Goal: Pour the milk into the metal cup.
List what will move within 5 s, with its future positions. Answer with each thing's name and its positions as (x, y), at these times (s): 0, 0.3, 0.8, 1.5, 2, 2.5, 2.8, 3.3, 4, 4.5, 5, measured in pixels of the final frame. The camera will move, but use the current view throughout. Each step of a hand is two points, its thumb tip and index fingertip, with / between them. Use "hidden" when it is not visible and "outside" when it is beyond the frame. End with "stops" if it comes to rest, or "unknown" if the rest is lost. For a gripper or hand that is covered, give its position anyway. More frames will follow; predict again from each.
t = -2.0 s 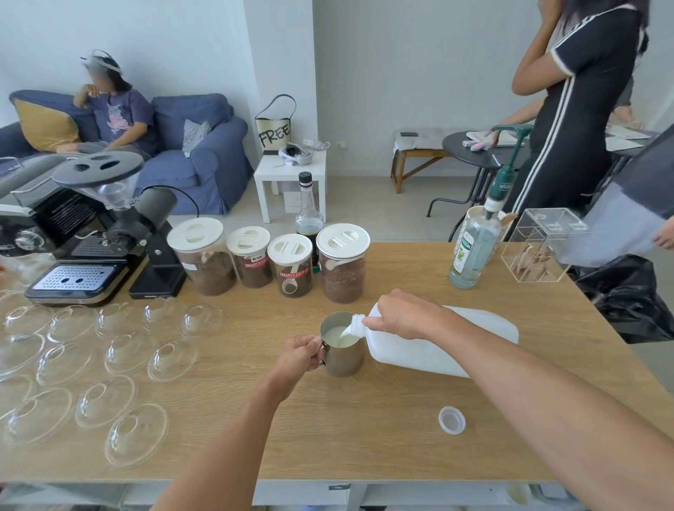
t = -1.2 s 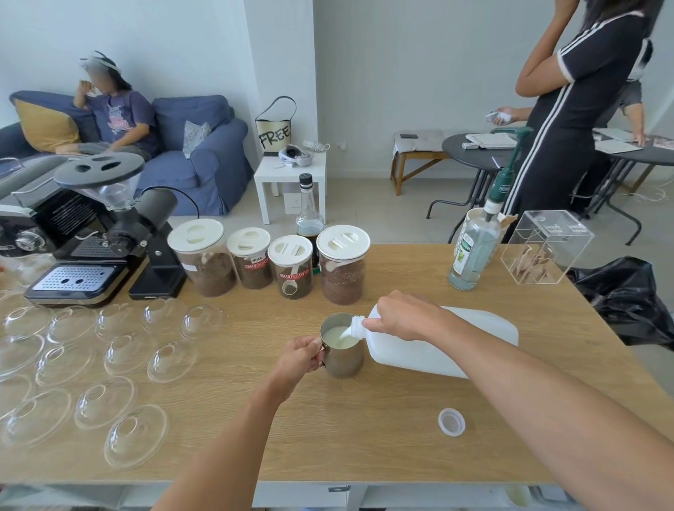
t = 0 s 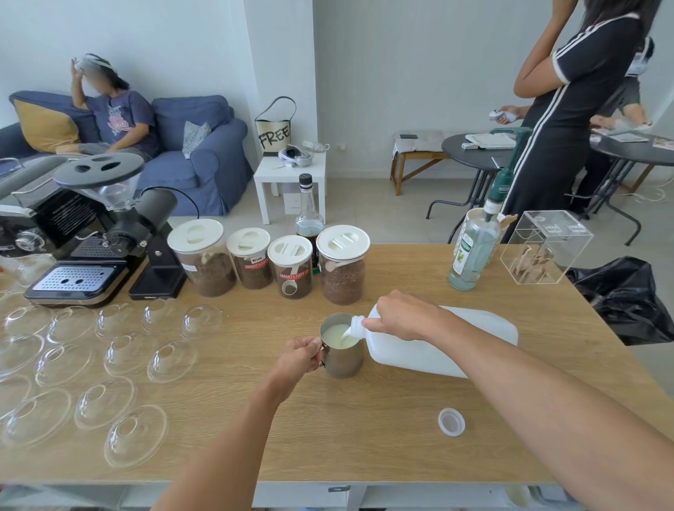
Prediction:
translucent plastic milk bottle: (440, 342) (440, 342) (441, 342) (440, 341) (441, 340) (441, 341) (441, 341) (440, 340) (436, 346) (419, 341) (421, 322)
right hand: (367, 316)/(398, 323) (368, 316)/(398, 322) (367, 316)/(398, 323) (368, 316)/(396, 322) (369, 316)/(397, 322) (369, 316)/(397, 322) (368, 316)/(396, 321) (368, 316)/(396, 322) (368, 319)/(400, 324) (375, 298)/(409, 308) (432, 256)/(445, 299)

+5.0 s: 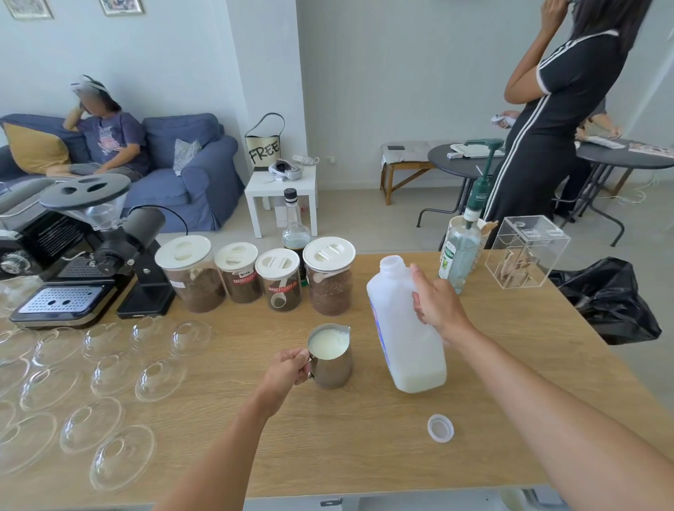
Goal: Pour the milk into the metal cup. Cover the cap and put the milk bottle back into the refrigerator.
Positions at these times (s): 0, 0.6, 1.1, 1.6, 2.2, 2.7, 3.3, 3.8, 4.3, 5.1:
white bottle cap: (440, 428) (440, 428) (440, 428) (440, 428) (440, 428) (440, 428) (469, 353) (426, 265) (423, 275) (422, 274)
left hand: (304, 354)/(306, 373) (304, 356)/(304, 374) (307, 354)/(307, 374) (309, 349)/(312, 368) (356, 309)/(331, 274) (422, 341)/(393, 269) (418, 333)/(408, 270) stops
right hand: (411, 264)/(425, 305) (430, 278)/(437, 311) (436, 284)/(442, 318) (441, 288)/(437, 327) (439, 388)/(443, 381) (441, 442)/(421, 401) (460, 357)/(452, 339) (420, 276)/(437, 265) (423, 287)/(417, 267) (423, 293)/(401, 270)

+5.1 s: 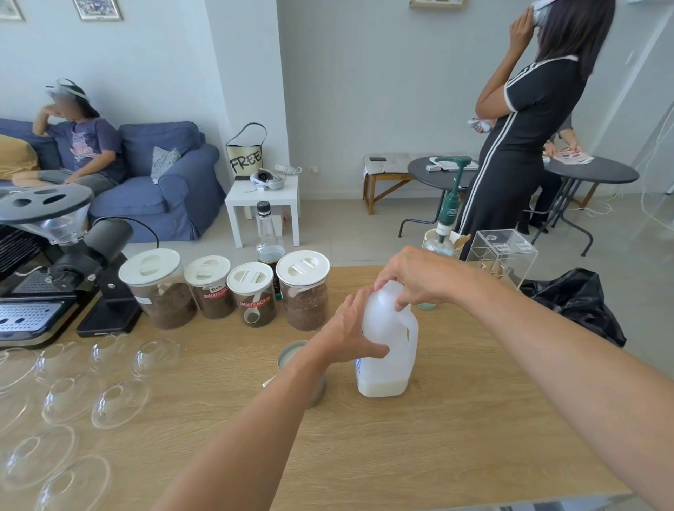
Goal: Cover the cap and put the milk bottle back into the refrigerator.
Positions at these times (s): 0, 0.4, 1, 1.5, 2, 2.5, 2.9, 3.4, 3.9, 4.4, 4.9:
translucent plastic milk bottle: (386, 342) (387, 342) (387, 342) (389, 343) (387, 345) (393, 347) (492, 377) outside hidden hidden hidden
white bottle cap: (392, 290) (394, 292) (392, 290) (387, 292) (394, 294) (401, 296) (526, 315) outside hidden hidden hidden
left hand: (388, 349)/(378, 288) (388, 349)/(378, 291) (389, 350)/(378, 287) (388, 350)/(378, 288) (388, 347)/(379, 287) (400, 350)/(383, 299) (504, 375)/(490, 313) outside unknown
right hand: (392, 309)/(371, 286) (398, 305)/(378, 301) (384, 303)/(380, 289) (374, 294)/(396, 291) (377, 276)/(395, 294) (411, 348)/(413, 340) (528, 380)/(541, 380) outside unknown

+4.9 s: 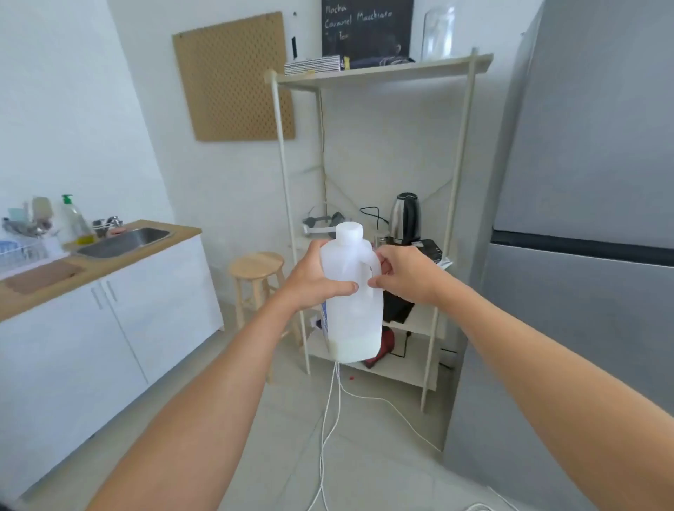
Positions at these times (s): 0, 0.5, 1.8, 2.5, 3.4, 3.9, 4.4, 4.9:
translucent plastic milk bottle: (352, 296) (421, 271) (435, 250) (503, 287) (592, 353) (601, 405) (606, 465) outside
white bottle cap: (350, 232) (430, 228) (450, 227) (535, 255) (645, 322) (659, 385) (626, 446) outside
grey lower refrigerator door: (574, 385) (574, 385) (566, 362) (619, 454) outside outside stops
left hand: (356, 286)/(335, 249) (427, 272)/(417, 242) (443, 258)/(439, 234) (516, 294)/(519, 262) (598, 357)/(618, 325) (605, 408)/(635, 379) (588, 459)/(624, 442) (608, 508)/(650, 500)
right hand: (368, 282)/(374, 274) (439, 267)/(449, 265) (477, 248)/(506, 246) (611, 310)/(642, 305) outside (625, 418)/(637, 425) (609, 471)/(623, 481) outside

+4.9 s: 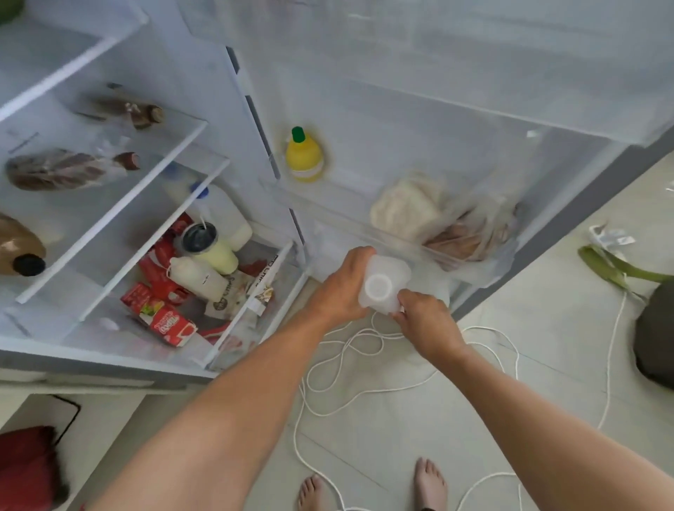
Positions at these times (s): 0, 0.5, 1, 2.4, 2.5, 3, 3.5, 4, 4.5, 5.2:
translucent plastic milk bottle: (384, 287) (388, 277) (389, 278) (445, 328) (445, 328) (445, 328) (445, 328) (445, 328) hidden hidden
white bottle cap: (379, 287) (386, 263) (388, 260) hidden hidden hidden hidden hidden hidden hidden
grey lower refrigerator door: (432, 132) (432, 132) (432, 132) (432, 132) (432, 132) (428, 175) (423, 181) (360, 207) (235, 265) (206, 224)
left hand: (369, 306)/(369, 257) (371, 293)/(376, 249) (369, 285)/(377, 257) (276, 246)/(236, 223) (248, 230)/(202, 203) outside unknown
right hand: (393, 310)/(405, 309) (393, 292)/(404, 292) (389, 288)/(402, 281) (365, 251)/(358, 202) (356, 220)/(349, 168) unknown

